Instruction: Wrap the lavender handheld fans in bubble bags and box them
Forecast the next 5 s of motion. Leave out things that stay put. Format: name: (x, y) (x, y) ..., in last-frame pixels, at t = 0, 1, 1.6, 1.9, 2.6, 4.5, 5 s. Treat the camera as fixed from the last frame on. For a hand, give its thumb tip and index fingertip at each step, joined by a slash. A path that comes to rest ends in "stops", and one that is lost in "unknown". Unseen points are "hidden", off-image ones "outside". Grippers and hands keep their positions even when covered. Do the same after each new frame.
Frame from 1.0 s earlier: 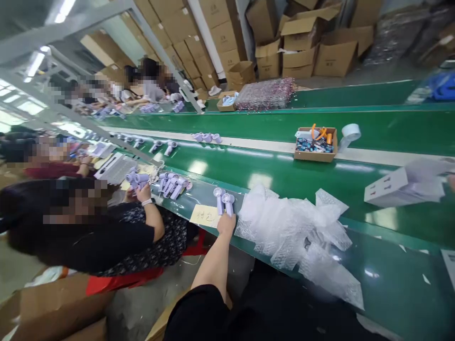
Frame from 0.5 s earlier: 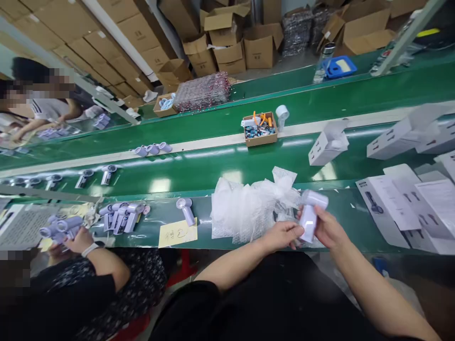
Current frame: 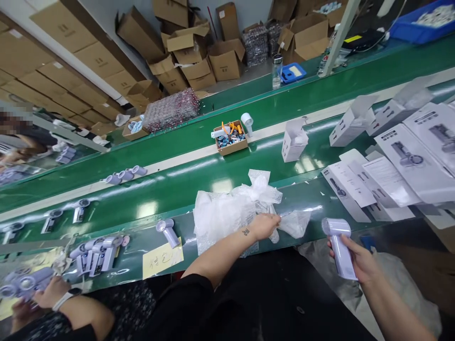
lavender handheld fan: (340, 246) (309, 238) (314, 270) (323, 245) (298, 222) hidden hidden
bubble wrap bag: (294, 224) (296, 200) (304, 269) (320, 254) (304, 225) hidden hidden
white fan box: (343, 193) (343, 193) (343, 193) (343, 193) (342, 190) (302, 197) (297, 168)
left hand: (277, 226)/(280, 224) (293, 237)/(296, 235) (293, 263)/(298, 261) (300, 235)/(306, 229) (283, 212)/(284, 219) (302, 216)/(306, 209) (166, 234)/(167, 235)
right hand: (336, 237)/(333, 233) (299, 228)/(303, 216) (312, 257)/(316, 266) (335, 242)/(334, 248) (360, 210)/(344, 208) (297, 209)/(300, 190) unknown

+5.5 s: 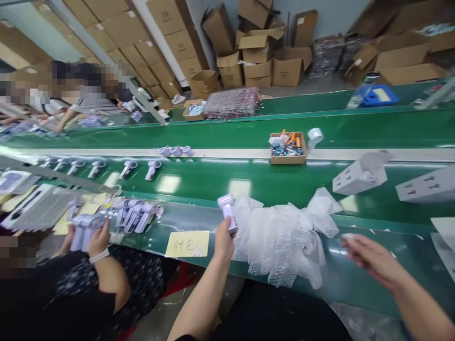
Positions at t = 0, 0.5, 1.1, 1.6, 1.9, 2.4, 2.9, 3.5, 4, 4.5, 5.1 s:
lavender handheld fan: (228, 213) (406, 270) (387, 283) (392, 324) (385, 338) outside outside (415, 315) (411, 285) (398, 273) (427, 266)
bubble wrap bag: hidden (326, 225) (343, 244) (344, 273) (346, 268) (359, 274) (380, 290) (411, 313) (410, 286) (395, 273) (412, 252)
left hand: (231, 217)/(235, 222) (336, 243)/(334, 234) (353, 256)/(347, 254) (356, 267)/(357, 269) (354, 298)/(363, 297) (349, 296)/(356, 291) (355, 316)/(357, 313) (380, 281)/(381, 280) (397, 271)/(391, 269) (384, 255)/(367, 245) (382, 231)/(364, 220)
right hand: (339, 244)/(333, 240) (404, 257)/(395, 253) (389, 274)/(368, 263) (388, 304)/(365, 281) (378, 311)/(369, 302) (388, 330)/(385, 306) (384, 327)/(379, 308) outside unknown

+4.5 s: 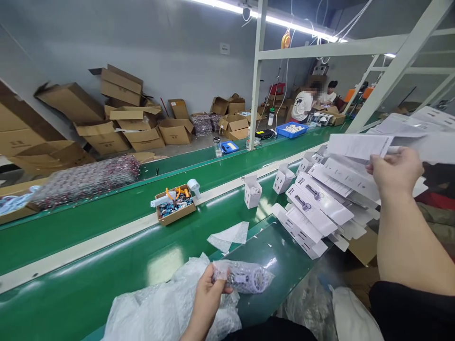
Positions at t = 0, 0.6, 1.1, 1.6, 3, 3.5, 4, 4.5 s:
lavender handheld fan: (242, 278) (244, 260) (232, 258) (253, 266) hidden hidden hidden hidden
lavender handheld fan: outside outside outside outside outside (181, 283) (291, 241) (284, 265)
bubble wrap bag: (243, 278) (239, 255) (230, 257) (254, 265) hidden hidden hidden hidden
bubble wrap bag: (230, 237) (230, 237) (230, 237) (230, 237) (230, 237) (230, 237) (244, 219) (247, 236)
white fan box: (366, 148) (254, 264) (248, 265) (249, 265) (239, 194) stops
white fan box: hidden (285, 254) (291, 306) (291, 306) hidden (272, 269) stops
left hand: (231, 270)/(228, 266) (217, 254)/(214, 250) (211, 265)/(210, 262) (254, 283)/(254, 263) outside (179, 317)/(166, 301) (264, 228)/(260, 223) (238, 227)/(240, 230)
right hand: (370, 151)/(373, 146) (263, 280)/(252, 274) (250, 273)/(250, 253) (253, 280)/(251, 258) unknown

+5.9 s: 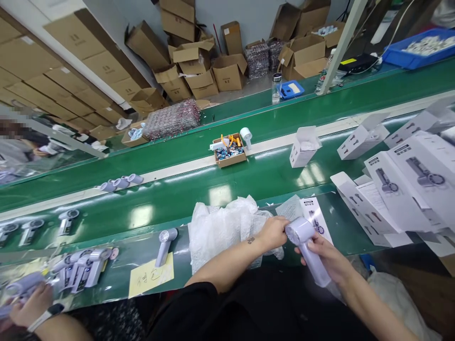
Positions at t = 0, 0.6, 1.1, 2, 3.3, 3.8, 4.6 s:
lavender handheld fan: (307, 249) (301, 278) (306, 293) (317, 285) (308, 275) (280, 229) (305, 222)
bubble wrap bag: (290, 210) (282, 228) (299, 234) (312, 231) (307, 271) (278, 225) (303, 215)
white fan box: (316, 223) (316, 223) (316, 223) (316, 223) (316, 223) (315, 208) (320, 224)
left hand: (288, 230)/(292, 231) (279, 244)/(282, 241) (290, 272)/(293, 270) (299, 260)/(305, 259) (304, 279)/(308, 250) (263, 210)/(259, 211) (329, 242)/(327, 243)
right hand: (310, 245)/(304, 233) (294, 268)/(296, 248) (299, 270)/(302, 274) (314, 274)/(310, 269) (328, 281)/(317, 274) (331, 233)/(325, 226) (314, 224)/(307, 217)

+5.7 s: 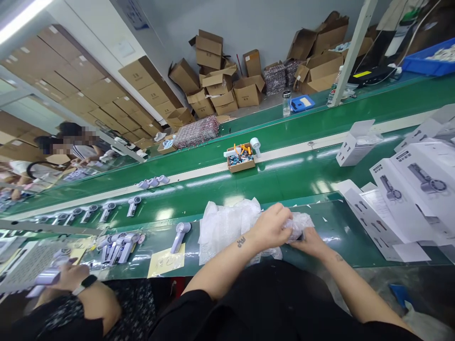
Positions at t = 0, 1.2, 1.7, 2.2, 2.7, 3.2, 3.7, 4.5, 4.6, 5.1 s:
lavender handheld fan: (180, 236) (180, 236) (180, 236) (176, 236) (226, 235) (290, 257) (275, 270) (292, 272) (298, 273) (313, 254)
bubble wrap bag: hidden hidden hidden hidden hidden (255, 232) (255, 228) (280, 223) (280, 233) (310, 257)
white fan box: (300, 233) (285, 175) (315, 161) (328, 155) stops
left hand: (287, 226)/(290, 219) (278, 225)/(276, 211) unknown
right hand: (290, 240)/(291, 219) (291, 190)/(296, 177) unknown

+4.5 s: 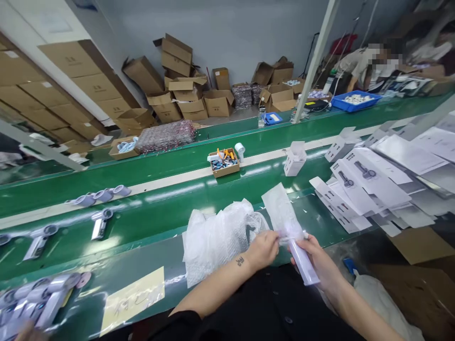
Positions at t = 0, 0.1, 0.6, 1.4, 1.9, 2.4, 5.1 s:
lavender handheld fan: (300, 254) (304, 253) (315, 232) (294, 215) (282, 208) (288, 206) hidden
lavender handheld fan: hidden hidden hidden hidden (185, 235) (185, 235) (296, 231)
bubble wrap bag: (282, 213) (282, 222) (314, 235) (295, 214) (283, 207) (290, 204) hidden
white fan box: (373, 175) (373, 175) (373, 175) (372, 172) (335, 180) (285, 220) (274, 165)
left hand: (281, 246)/(285, 243) (288, 249)/(292, 247) (303, 228)/(300, 226) (285, 202)/(281, 203) (269, 196)/(265, 198) (277, 208)/(281, 206) (256, 241)/(258, 241)
right hand: (294, 239)/(299, 237) (298, 240)/(303, 239) (329, 231)/(336, 235) (394, 180)/(377, 182) (349, 175)/(346, 177) (296, 209)/(291, 208) (292, 233)/(297, 229)

